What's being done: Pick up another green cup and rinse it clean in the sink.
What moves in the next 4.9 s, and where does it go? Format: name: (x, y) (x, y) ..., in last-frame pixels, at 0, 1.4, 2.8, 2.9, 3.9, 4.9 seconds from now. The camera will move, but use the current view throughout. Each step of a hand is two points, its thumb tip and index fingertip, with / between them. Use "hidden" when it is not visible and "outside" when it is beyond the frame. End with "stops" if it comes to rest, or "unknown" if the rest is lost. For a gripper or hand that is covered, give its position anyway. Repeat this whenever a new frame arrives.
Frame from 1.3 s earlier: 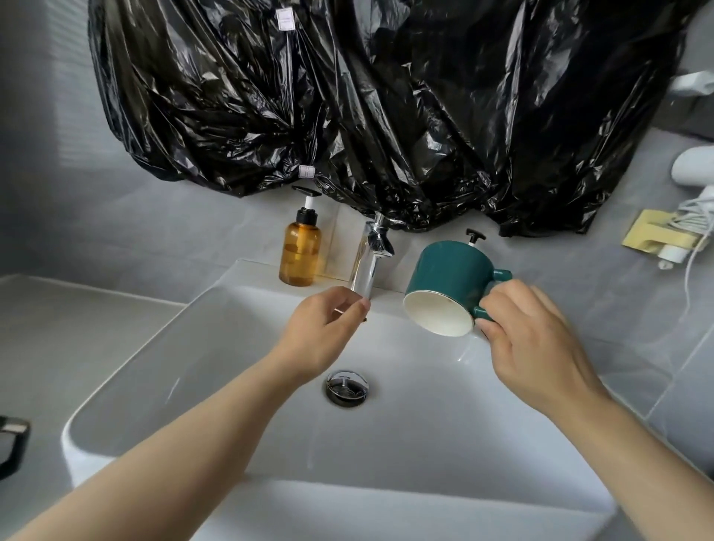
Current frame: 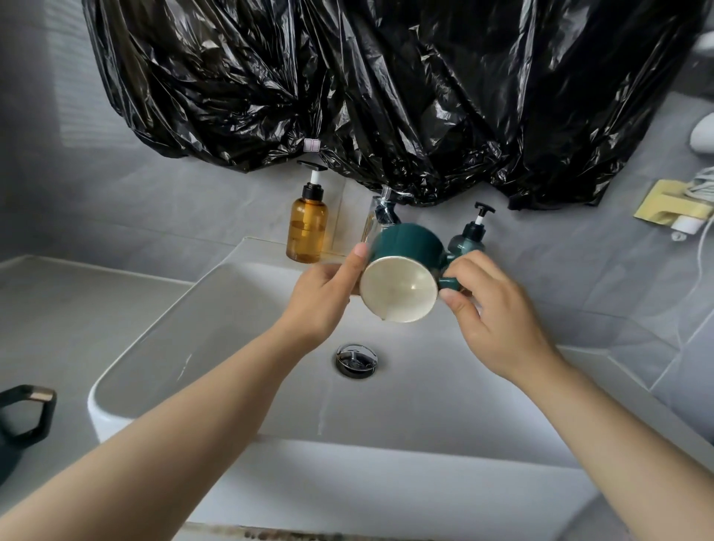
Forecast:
green mug with white interior: (402, 272) (362, 296) (384, 276) (384, 275) (387, 283) (375, 297)
chrome faucet lever: (393, 195) (398, 189) (397, 176) stops
left hand: (366, 236)/(375, 285) (350, 267)/(343, 284) (360, 263)/(364, 274) (360, 267)/(368, 274) (364, 276)/(369, 274) (352, 270)/(360, 272)
right hand: (442, 288)/(445, 289) (409, 206)/(397, 180) (420, 262)/(418, 275) (421, 260)/(418, 273) (425, 256)/(421, 276) (399, 267)/(389, 283)

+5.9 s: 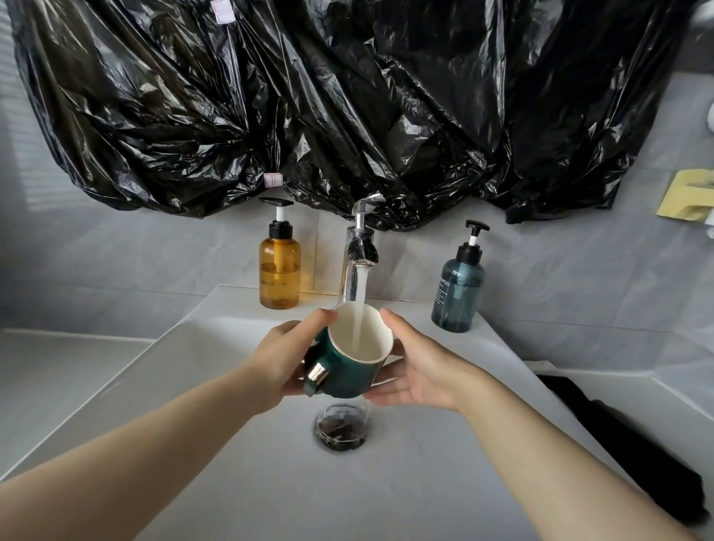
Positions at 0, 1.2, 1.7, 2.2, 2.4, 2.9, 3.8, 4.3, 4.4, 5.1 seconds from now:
green mug with white interior: (349, 351) (343, 353) (345, 349) (379, 336) (398, 320) (358, 338) (360, 328) (346, 317) (345, 317) (334, 315)
left hand: (335, 313)/(330, 331) (338, 310)/(322, 313) (331, 308)/(331, 315) (328, 313)/(332, 337) (327, 316)/(330, 344) (343, 316)/(344, 336) (339, 314)/(341, 327) (347, 309)/(351, 328) (349, 304)/(348, 328) (316, 289)/(331, 315)
right hand: (378, 314)/(362, 358) (371, 310)/(347, 343) (372, 308)/(359, 344) (364, 324)/(387, 304) (377, 322)/(414, 279) (340, 346)/(368, 285) (361, 312)/(368, 307) (371, 302)/(358, 307) (370, 300)/(355, 305) (369, 312)/(358, 333)

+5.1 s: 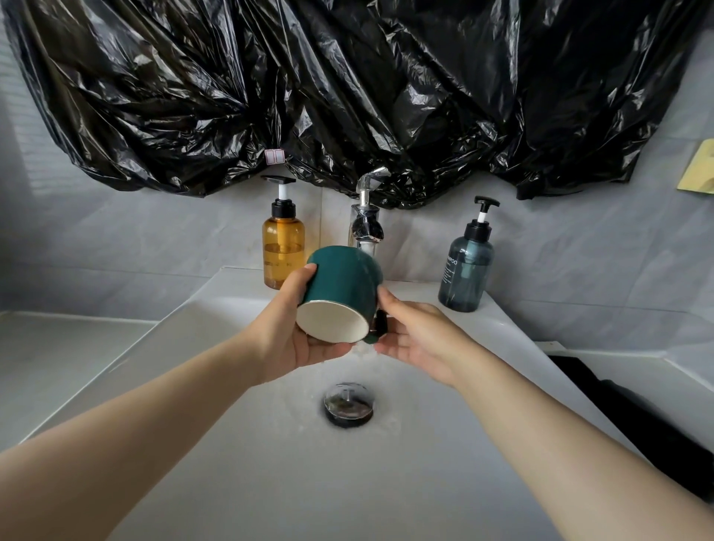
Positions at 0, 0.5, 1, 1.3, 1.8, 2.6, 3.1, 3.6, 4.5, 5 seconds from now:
green mug with white interior: (339, 293) (356, 318) (339, 305) (337, 301) (348, 316) (353, 313) (359, 313) (341, 315) (324, 305) (344, 316)
chrome faucet lever: (371, 178) (371, 178) (371, 178) (371, 178) (371, 178) (371, 178) (371, 178) (371, 178) (375, 199) (372, 200)
left hand: (320, 267)/(336, 294) (345, 293)/(336, 314) (341, 281)/(332, 304) (331, 276)/(330, 305) (330, 282)/(340, 310) (357, 313)/(342, 293) (344, 282)/(353, 325) (347, 285)/(345, 317) (324, 268)/(330, 302) (356, 318)/(349, 306)
right hand: (374, 290)/(363, 312) (384, 291)/(386, 285) (379, 277)/(367, 267) (378, 270)/(363, 284) (385, 280)/(368, 312) (384, 293)/(362, 332) (393, 300)/(380, 318) (387, 293)/(382, 318) (389, 231)/(391, 191) (402, 279)/(400, 315)

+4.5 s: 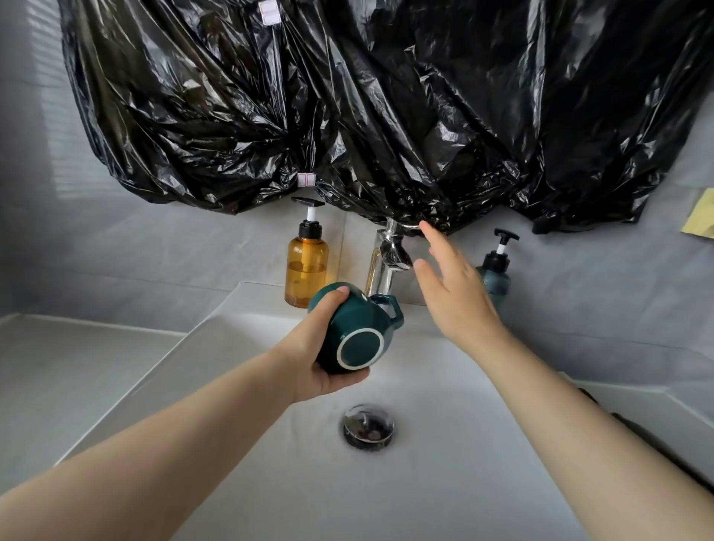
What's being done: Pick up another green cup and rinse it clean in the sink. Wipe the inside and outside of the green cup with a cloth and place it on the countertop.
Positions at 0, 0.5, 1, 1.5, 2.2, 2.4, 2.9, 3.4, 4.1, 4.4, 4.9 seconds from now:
green mug with white interior: (350, 327) (373, 339) (443, 345) (466, 298) (423, 362) (426, 375) (441, 390) (488, 427) (495, 439) (465, 400) (388, 338)
pink patterned cloth: hidden hidden hidden hidden hidden hidden outside outside outside (656, 423) (453, 342)
left hand: (355, 290)/(354, 324) (392, 344)/(375, 328) (368, 352)/(354, 317) (369, 334)/(352, 323) (394, 306)/(405, 357) (408, 333)/(415, 355) (441, 350)/(410, 371) (493, 389)/(449, 407) (497, 398)/(455, 414) (460, 361)/(426, 378) (375, 307)/(361, 320)
right hand: (419, 259)/(421, 221) (429, 305)/(428, 341) (476, 339)/(494, 357) (483, 334)/(515, 332) (494, 335)/(482, 357) (490, 344)/(472, 359) (632, 421)/(624, 425) outside outside outside (502, 302)/(489, 315)

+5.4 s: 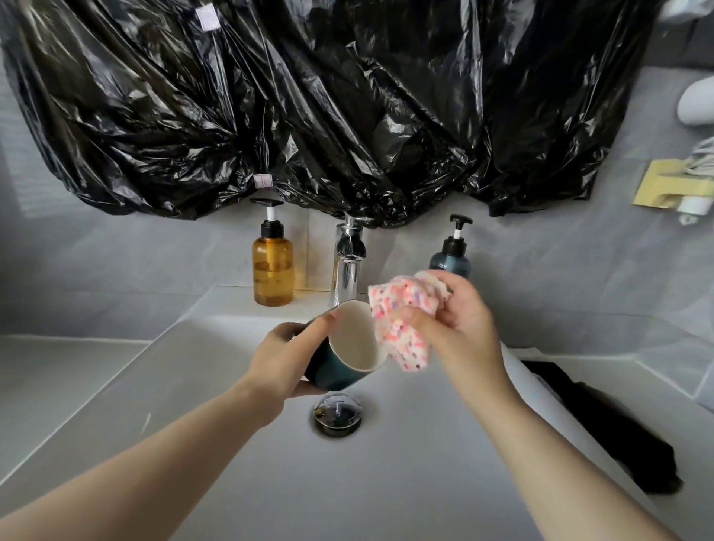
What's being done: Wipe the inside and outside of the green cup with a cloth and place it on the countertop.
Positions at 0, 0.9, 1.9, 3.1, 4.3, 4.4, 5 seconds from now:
green mug with white interior: (344, 346) (342, 339) (341, 351) (354, 347) (352, 352) (351, 348) (350, 359)
pink patterned cloth: (405, 316) (377, 335) (380, 339) (375, 343) (381, 350) stops
left hand: (340, 314)/(325, 333) (338, 307)/(324, 326) (338, 332)/(341, 349) (348, 338)/(335, 316) (350, 335)/(341, 335) (350, 333)/(340, 329) (352, 333)/(340, 343)
right hand: (403, 314)/(418, 278) (370, 343)/(379, 314) (363, 380)/(374, 390) (345, 383)/(356, 375) (349, 391)/(347, 399) (342, 389)/(345, 397) (352, 401)/(362, 399)

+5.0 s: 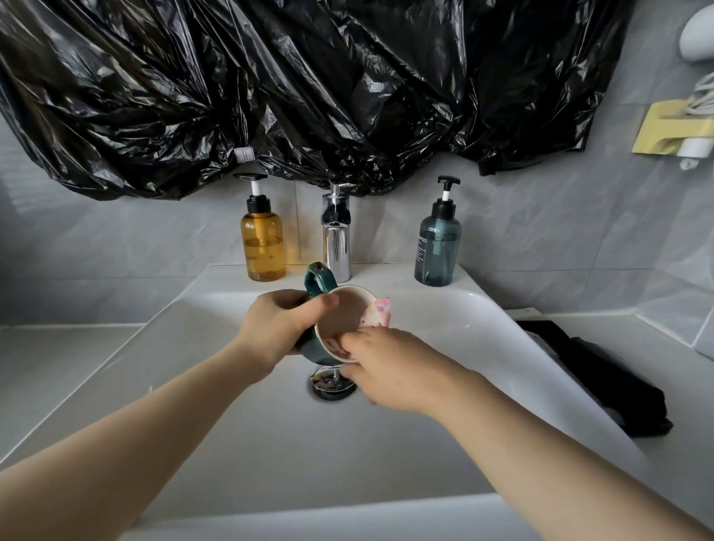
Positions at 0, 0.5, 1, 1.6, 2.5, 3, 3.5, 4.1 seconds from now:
pink patterned cloth: (374, 317) (381, 301) (378, 326) (371, 298) (374, 299) (378, 312) (361, 312) (371, 304)
left hand: (337, 298)/(330, 310) (335, 304)/(324, 305) (343, 317)/(330, 306) (334, 303)/(334, 323) (337, 300)/(332, 328) (342, 303)/(323, 323) (339, 302)/(335, 330) (337, 296)/(330, 314)
right hand: (343, 364)/(353, 362) (361, 348)/(359, 355) (340, 373)/(355, 378) (360, 352)/(361, 357) (352, 353)/(363, 356) (330, 361)/(337, 367) (342, 362)/(352, 366) (335, 352)/(353, 363)

